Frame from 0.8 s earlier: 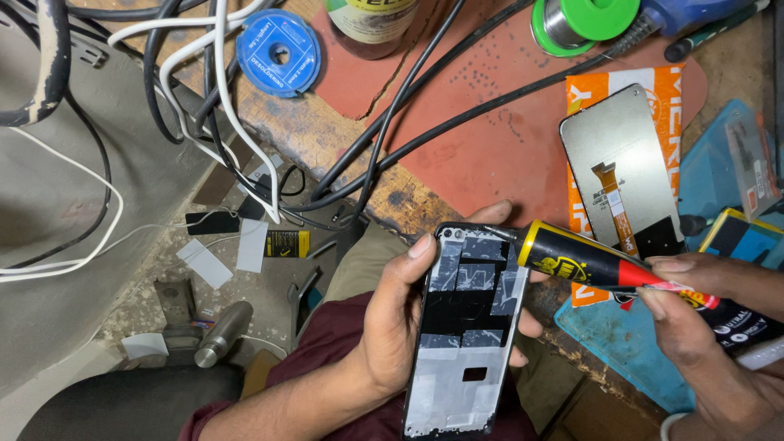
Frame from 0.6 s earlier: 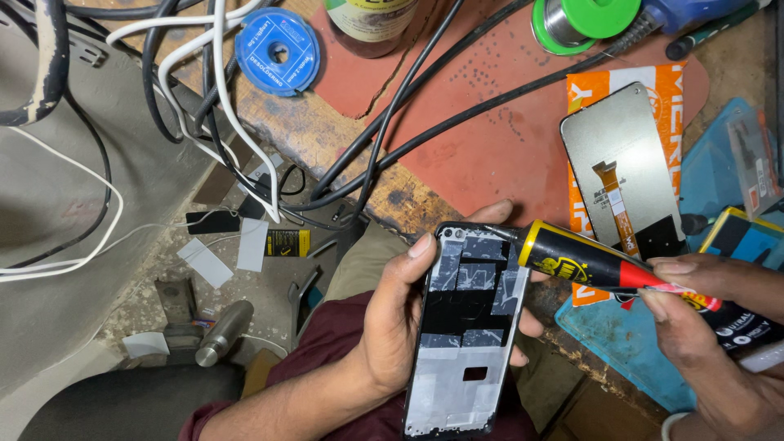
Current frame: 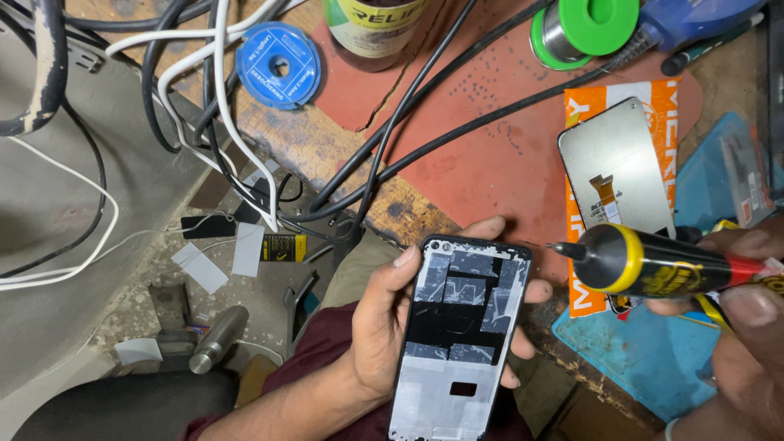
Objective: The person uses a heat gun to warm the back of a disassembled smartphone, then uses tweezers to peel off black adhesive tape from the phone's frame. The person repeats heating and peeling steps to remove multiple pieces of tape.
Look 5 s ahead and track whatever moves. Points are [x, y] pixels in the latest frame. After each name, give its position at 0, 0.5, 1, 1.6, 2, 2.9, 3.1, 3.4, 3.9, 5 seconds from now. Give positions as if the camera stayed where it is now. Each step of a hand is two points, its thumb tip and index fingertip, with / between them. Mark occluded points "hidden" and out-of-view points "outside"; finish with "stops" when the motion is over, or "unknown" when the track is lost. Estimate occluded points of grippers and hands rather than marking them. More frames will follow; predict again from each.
disassembled smartphone frame: [459, 343] [470, 338] [486, 332] [488, 329] [489, 327] [487, 330] [487, 330] [486, 330] [481, 330] [475, 330]
black, yellow and red glue tube: [710, 269] [690, 266] [708, 245] [740, 239] [732, 238] [668, 245] [668, 243] [668, 244] [690, 247] outside
metal tweezers: hidden hidden [759, 388] outside outside [765, 375] [765, 373] [765, 375] [769, 382] hidden
left hand: [409, 246]/[493, 233] [422, 241]/[510, 216] [430, 233]/[522, 206] unknown
right hand: [731, 297]/[736, 276] [717, 274]/[741, 259] [726, 258]/[727, 251] [737, 239]/[728, 239] [729, 246]/[731, 260] [717, 264]/[726, 274] [718, 264]/[723, 269] [724, 257]/[723, 256] [728, 260]/[721, 250] [755, 247]/[755, 234]

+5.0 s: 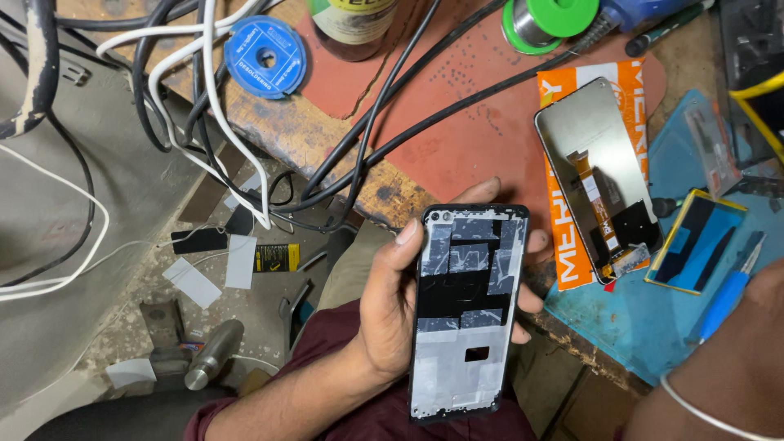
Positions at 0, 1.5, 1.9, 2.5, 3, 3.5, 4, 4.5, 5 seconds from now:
disassembled smartphone frame: [468, 314] [420, 359] [433, 357] [468, 328] [479, 350] [490, 363] [492, 369] [493, 396] [495, 401]
black, yellow and red glue tube: [762, 108] [730, 80] stops
metal tweezers: hidden [603, 267] [573, 271] [664, 362] [704, 408] [713, 426] [748, 431] [748, 422] hidden
tiny thin metal piece: hidden [515, 221] [515, 220] [524, 306] [528, 321] [533, 336] [537, 351] [544, 369] [551, 388]
left hand: [409, 219]/[496, 186] [378, 279]/[449, 236] [419, 287]/[447, 236] [501, 337]/[504, 287] [495, 317]/[504, 306] [500, 340]/[514, 325] [508, 367]/[520, 288] [509, 357]/[508, 264] [529, 417]/[529, 381]
right hand: [733, 225]/[732, 212] [538, 225]/[586, 257] [519, 227]/[553, 264] [555, 323]/[641, 329] [531, 325]/[590, 381] [533, 356]/[549, 344] [560, 365]/[557, 381] [561, 353]/[579, 337] [572, 391]/[583, 390]

